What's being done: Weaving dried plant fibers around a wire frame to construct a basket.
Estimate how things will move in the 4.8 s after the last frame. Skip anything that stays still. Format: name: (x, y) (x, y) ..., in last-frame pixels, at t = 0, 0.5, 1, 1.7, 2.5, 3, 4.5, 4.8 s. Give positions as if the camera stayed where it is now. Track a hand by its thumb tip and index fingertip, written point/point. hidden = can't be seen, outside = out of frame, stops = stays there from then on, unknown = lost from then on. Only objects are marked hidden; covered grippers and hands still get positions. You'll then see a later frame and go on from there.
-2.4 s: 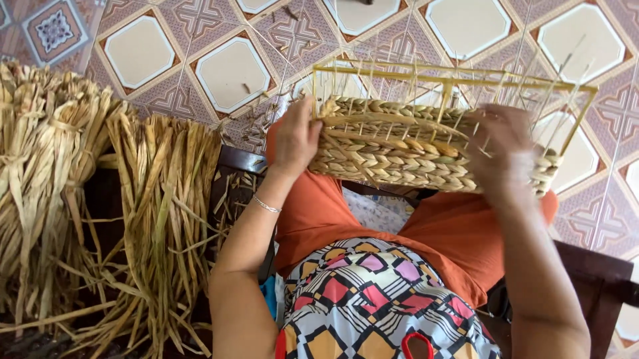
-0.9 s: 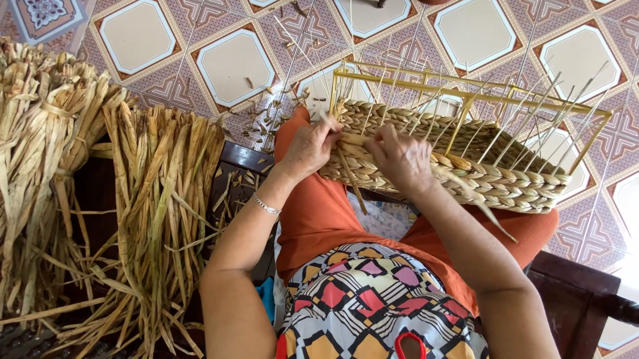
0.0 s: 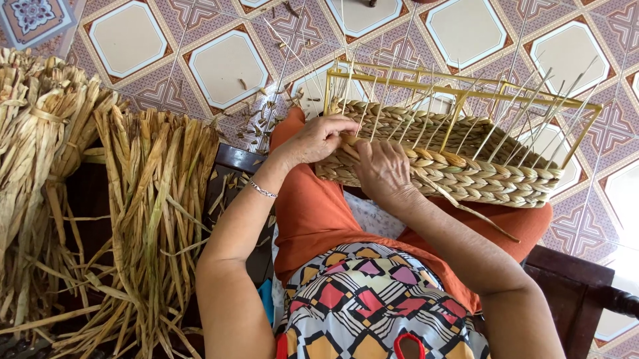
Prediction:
thin-tailed dried fiber strand: (434, 187) (385, 167) (402, 182) (367, 157) (470, 142) (390, 144) (430, 207) (436, 206)
left hand: (338, 134)/(358, 127) (355, 160)/(342, 150) (363, 146)/(355, 137) (358, 129)/(354, 119) (368, 160)/(368, 153) (372, 147)/(372, 142) (396, 163)/(386, 155) (383, 155)/(390, 140)
right hand: (359, 157)/(362, 148) (369, 129)/(367, 129) (374, 135)/(374, 134) (376, 150)/(387, 154) (402, 132)/(401, 134) (389, 143)/(406, 142) (401, 150)/(407, 158) (398, 149)/(406, 155)

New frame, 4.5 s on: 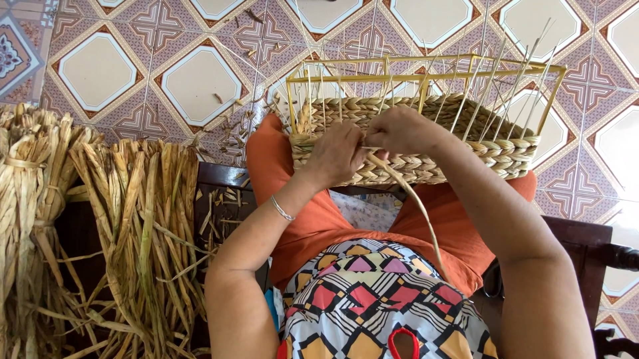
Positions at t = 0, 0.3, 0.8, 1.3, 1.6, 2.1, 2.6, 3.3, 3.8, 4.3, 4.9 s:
wire-frame woven basket: (417, 123) (417, 123) (417, 123) (417, 127) (415, 128) (403, 133) (404, 131) (409, 131) (408, 124) (411, 126) (418, 124)
thin-tailed dried fiber strand: (409, 191) (416, 189) (417, 215) (412, 214) (409, 212) (405, 202) (406, 201) (417, 243) (407, 203) (407, 203) (421, 229)
long dried fiber strand: hidden hidden hidden hidden hidden hidden hidden (292, 155) (399, 159) (354, 150) (473, 167)
left hand: (368, 153)/(358, 147) (354, 148)/(358, 132) (347, 138)/(346, 137) (320, 117)/(319, 104) (178, 163)/(174, 158) (170, 213)/(108, 213) (203, 210)/(150, 196) (269, 171)/(266, 170) (342, 184)/(338, 175) (347, 135)/(347, 127) (347, 147)/(341, 155)
right hand: (371, 140)/(378, 147) (368, 140)/(377, 144) (363, 133)/(377, 144) (364, 144)/(370, 141) (360, 140)/(367, 142) (369, 140)/(375, 144) (369, 139)/(374, 142) (346, 159)/(343, 148) (498, 107)/(485, 124) (580, 61)/(583, 56) (362, 141)/(372, 140)

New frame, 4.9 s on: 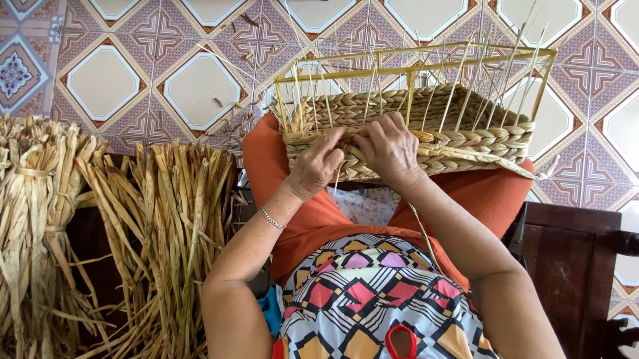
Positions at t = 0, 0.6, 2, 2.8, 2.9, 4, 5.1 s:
thin-tailed dried fiber strand: (419, 221) (438, 231) (451, 219) hidden hidden hidden hidden
long dried fiber strand: (469, 157) (475, 160) (488, 188) (396, 150) (398, 141) (397, 136) (396, 142)
left hand: (341, 144)/(336, 151) (343, 121)/(349, 109) (354, 130)/(350, 130) (358, 143)/(373, 129) (367, 147)/(380, 127) (372, 141)/(369, 135) (372, 121)/(373, 118)
right hand: (356, 136)/(366, 135) (369, 161)/(373, 140) (382, 138)/(403, 147) (412, 159)/(420, 157) (414, 145)/(422, 143) (393, 142)/(405, 137) (420, 141)/(421, 143)

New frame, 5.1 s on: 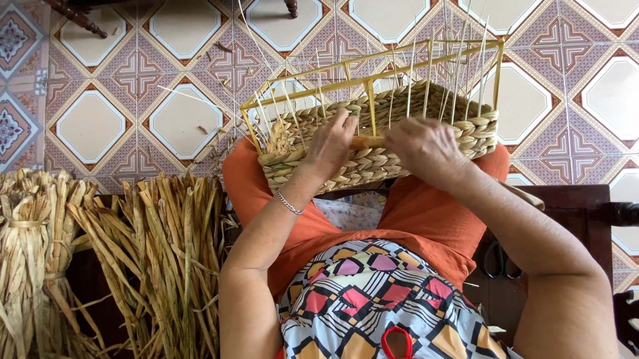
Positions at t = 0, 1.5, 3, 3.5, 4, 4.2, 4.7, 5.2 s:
wire-frame woven basket: (375, 120) (371, 120) (357, 127) (364, 125) (368, 120) (370, 121) (366, 121) (364, 122)
long dried fiber strand: (371, 143) (409, 190) (364, 149) (419, 202) (425, 202) (425, 203) (423, 208) (386, 135)
greenish dried fiber strand: hidden hidden (337, 165) (343, 141) (460, 158) (455, 154) (457, 155) (389, 120)
left hand: (347, 126)/(347, 122) (336, 122)/(333, 108) (334, 173)/(332, 171) (349, 143)/(348, 132) (344, 144)/(339, 147) (346, 147)/(339, 152) (345, 126)/(339, 106) (359, 145)/(365, 128)
right hand: (392, 139)/(394, 140) (367, 134)/(378, 134) (352, 163)/(345, 156) unknown

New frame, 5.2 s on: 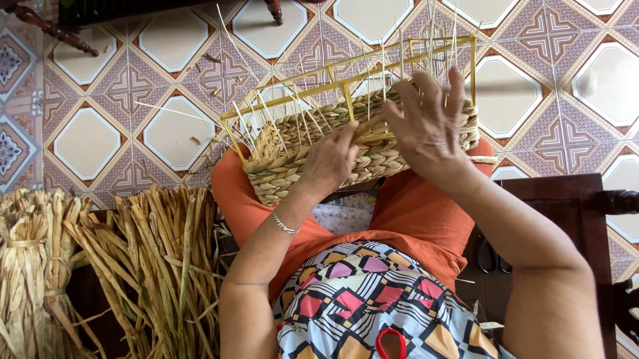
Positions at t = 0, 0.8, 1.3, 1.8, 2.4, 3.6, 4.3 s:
wire-frame woven basket: (354, 125) (356, 128) (352, 127) (349, 128) (348, 129) (350, 123) (322, 132)
long dried fiber strand: (374, 138) (404, 164) (400, 163) (384, 162) (398, 165) (398, 165) (368, 170)
greenish dried fiber strand: (377, 122) (335, 77) (256, 116) (320, 111) (348, 109) (408, 135) (377, 166)
left hand: (350, 148)/(355, 131) (357, 132)/(350, 143) (355, 125)/(349, 137) (352, 122)/(345, 123) (350, 124)/(343, 123) (244, 158)/(238, 158) (207, 146)/(210, 154)
right hand: (384, 104)/(388, 112) (358, 113)/(350, 114) (369, 115)/(369, 107) (408, 128)/(403, 125) (431, 129)/(423, 132) (493, 123)/(472, 131) (424, 177)/(416, 175)

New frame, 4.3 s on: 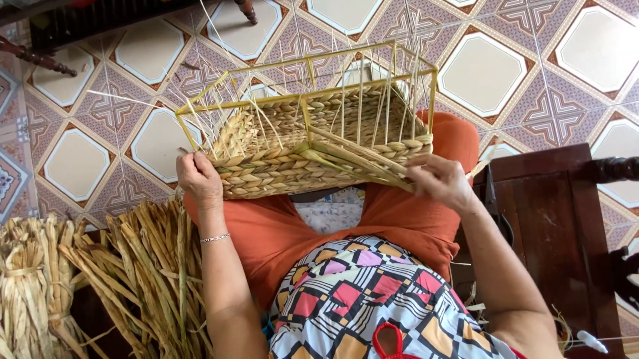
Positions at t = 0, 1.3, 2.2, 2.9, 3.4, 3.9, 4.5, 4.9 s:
wire-frame woven basket: (312, 130) (324, 125) stops
greenish dried fiber strand: (369, 160) (370, 165) (416, 164) (405, 207) (399, 206) (400, 194) (382, 151) (379, 133)
left hand: (197, 152)/(200, 160) (330, 130)/(322, 120) (346, 136)/(344, 139) (344, 155)/(341, 145) (339, 144)/(342, 131) (337, 142)/(336, 142) (350, 135)/(356, 132) (368, 160)/(355, 153)
right hand: (417, 167)/(409, 166) (382, 166)/(384, 165) (377, 160)/(382, 158) (336, 126)/(340, 125) (378, 133)/(394, 133) (362, 143)/(375, 132) (391, 167)/(399, 162) (390, 123)/(401, 123)

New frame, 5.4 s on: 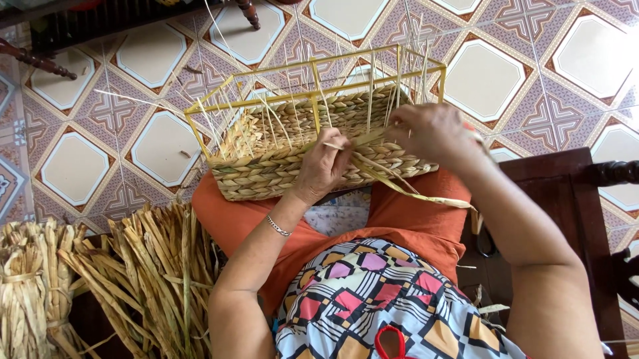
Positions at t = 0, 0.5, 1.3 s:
greenish dried fiber strand: (374, 138) (407, 153) (441, 124)
left hand: (350, 147)/(349, 137) (349, 131)/(344, 117) (366, 160)/(369, 140)
right hand: (384, 135)/(395, 129) (376, 154)/(391, 143) (388, 136)/(386, 130)

